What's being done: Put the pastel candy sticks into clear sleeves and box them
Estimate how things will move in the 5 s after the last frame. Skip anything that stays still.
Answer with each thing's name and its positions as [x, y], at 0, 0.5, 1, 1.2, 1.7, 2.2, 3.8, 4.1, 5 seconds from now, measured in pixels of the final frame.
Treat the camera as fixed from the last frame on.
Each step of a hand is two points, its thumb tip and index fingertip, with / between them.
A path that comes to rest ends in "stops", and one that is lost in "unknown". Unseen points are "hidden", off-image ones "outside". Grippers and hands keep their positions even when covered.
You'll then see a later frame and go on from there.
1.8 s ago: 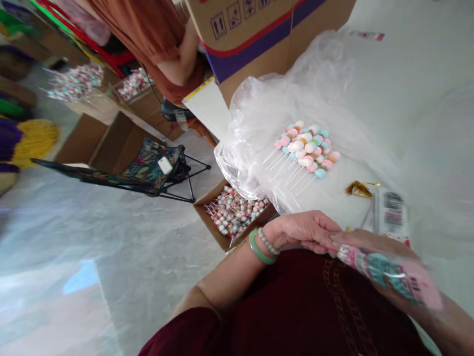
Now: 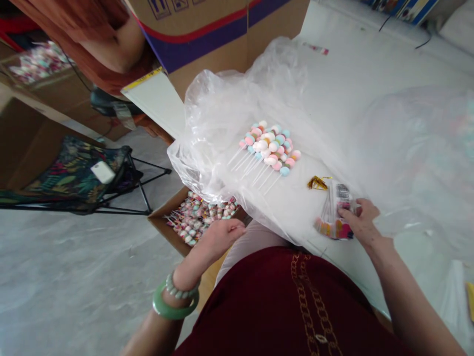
pastel candy stick: [290, 163] [290, 163] [290, 163] [290, 163] [292, 166] [314, 168] [311, 181] [306, 193] [296, 200]
clear printed sleeve: hidden hidden [317, 211] [303, 207] [251, 193] [270, 189] [261, 177] [263, 168] [271, 177]
left hand: [243, 229]/[241, 236] [316, 231]/[317, 237] [332, 212]/[332, 214] [314, 203]/[311, 209] [258, 184]/[258, 191] [285, 189]/[280, 188] [265, 174]/[267, 177] [265, 170]/[271, 173] [283, 176]/[284, 181]

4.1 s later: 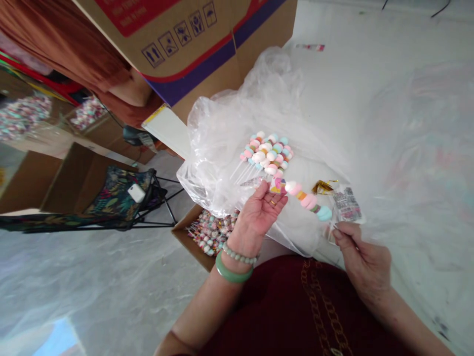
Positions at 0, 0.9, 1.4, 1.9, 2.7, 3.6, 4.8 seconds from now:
pastel candy stick: [309, 202] [300, 210] [297, 208] [296, 210] [297, 211] [302, 209] [301, 197]
clear printed sleeve: [262, 180] [270, 188] [272, 185] [271, 185] [274, 183] [273, 186] [282, 171]
left hand: [265, 181]/[271, 184] [281, 187]/[284, 191] [286, 191]/[290, 193] [283, 189]/[288, 193] [286, 191]/[293, 196] [284, 190]/[291, 196] [291, 184]/[301, 190]
right hand: [338, 235]/[332, 231] [327, 234]/[323, 241] [317, 235]/[317, 240] [313, 235]/[313, 237] [312, 233]/[312, 237] [318, 228]/[321, 235] [312, 222]/[309, 227]

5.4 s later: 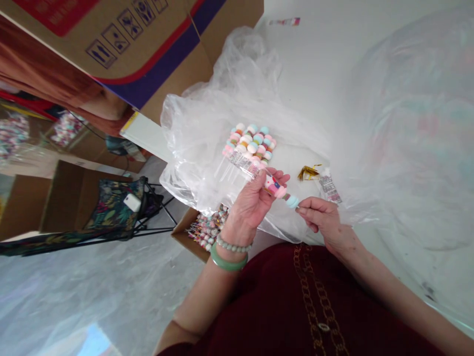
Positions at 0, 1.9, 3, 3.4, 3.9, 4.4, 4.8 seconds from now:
pastel candy stick: [281, 192] [276, 189] [277, 187] [277, 182] [267, 189] [275, 184] [274, 183]
left hand: [265, 170]/[272, 172] [275, 180]/[277, 186] [267, 169]/[274, 177] [271, 170]/[280, 178] [267, 172]/[264, 171] [269, 175]/[268, 170] [273, 174]/[272, 171]

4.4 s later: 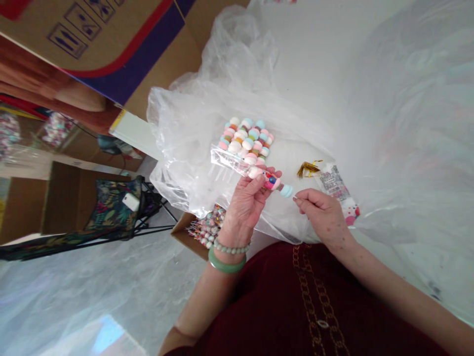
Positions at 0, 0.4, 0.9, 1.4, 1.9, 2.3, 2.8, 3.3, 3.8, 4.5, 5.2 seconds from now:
pastel candy stick: [273, 183] [272, 182] [272, 179] [265, 182] [260, 196] [251, 205] [251, 195] [258, 188] [256, 180] [247, 190] [257, 186]
clear printed sleeve: [245, 167] [251, 163] [252, 161] [244, 166] [236, 188] [229, 188] [235, 183] [247, 180] [248, 172] [243, 185] [253, 182]
left hand: [266, 175]/[265, 169] [270, 173]/[270, 170] [274, 177]/[282, 170] [256, 159]/[268, 165] [248, 179]/[260, 182] [233, 179]/[257, 180] [244, 187]/[264, 182] [257, 186]/[268, 178] [263, 184]/[274, 180] [228, 168]/[244, 166] [262, 183]/[268, 181]
right hand: [297, 199]/[295, 205] [290, 206]/[288, 210] [289, 204]/[288, 206] [286, 206]/[286, 209] [290, 221]/[283, 222] [278, 237]/[280, 233] [276, 223]/[271, 225] [277, 211]/[274, 218] [279, 205]/[273, 207] [274, 221]/[279, 225] [279, 209]/[276, 214]

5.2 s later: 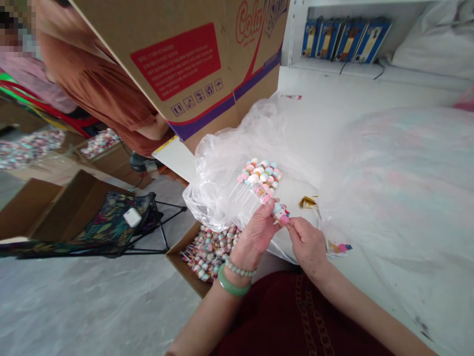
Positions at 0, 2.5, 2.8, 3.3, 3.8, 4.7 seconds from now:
pastel candy stick: [271, 205] [282, 201] [283, 201] [284, 203] [283, 203] [302, 258]
clear printed sleeve: [269, 202] [283, 199] [284, 199] [285, 201] [285, 201] [307, 260]
gold twist tie: hidden hidden [281, 219] [277, 219] [274, 217] [280, 249]
left hand: [276, 202]/[279, 203] [281, 215]/[281, 221] [285, 215]/[282, 226] [283, 217]/[281, 226] [279, 219]/[279, 225] [282, 248]/[277, 253]

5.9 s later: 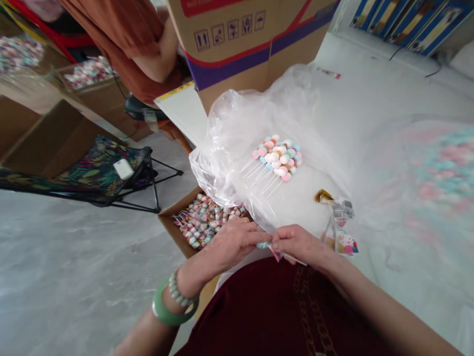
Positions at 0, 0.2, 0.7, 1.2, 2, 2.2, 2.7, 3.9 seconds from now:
clear printed sleeve: hidden hidden hidden [337, 223] [283, 201] [273, 197] [265, 192] [250, 172]
right hand: [273, 246]/[280, 253] [315, 215]/[317, 224] unknown

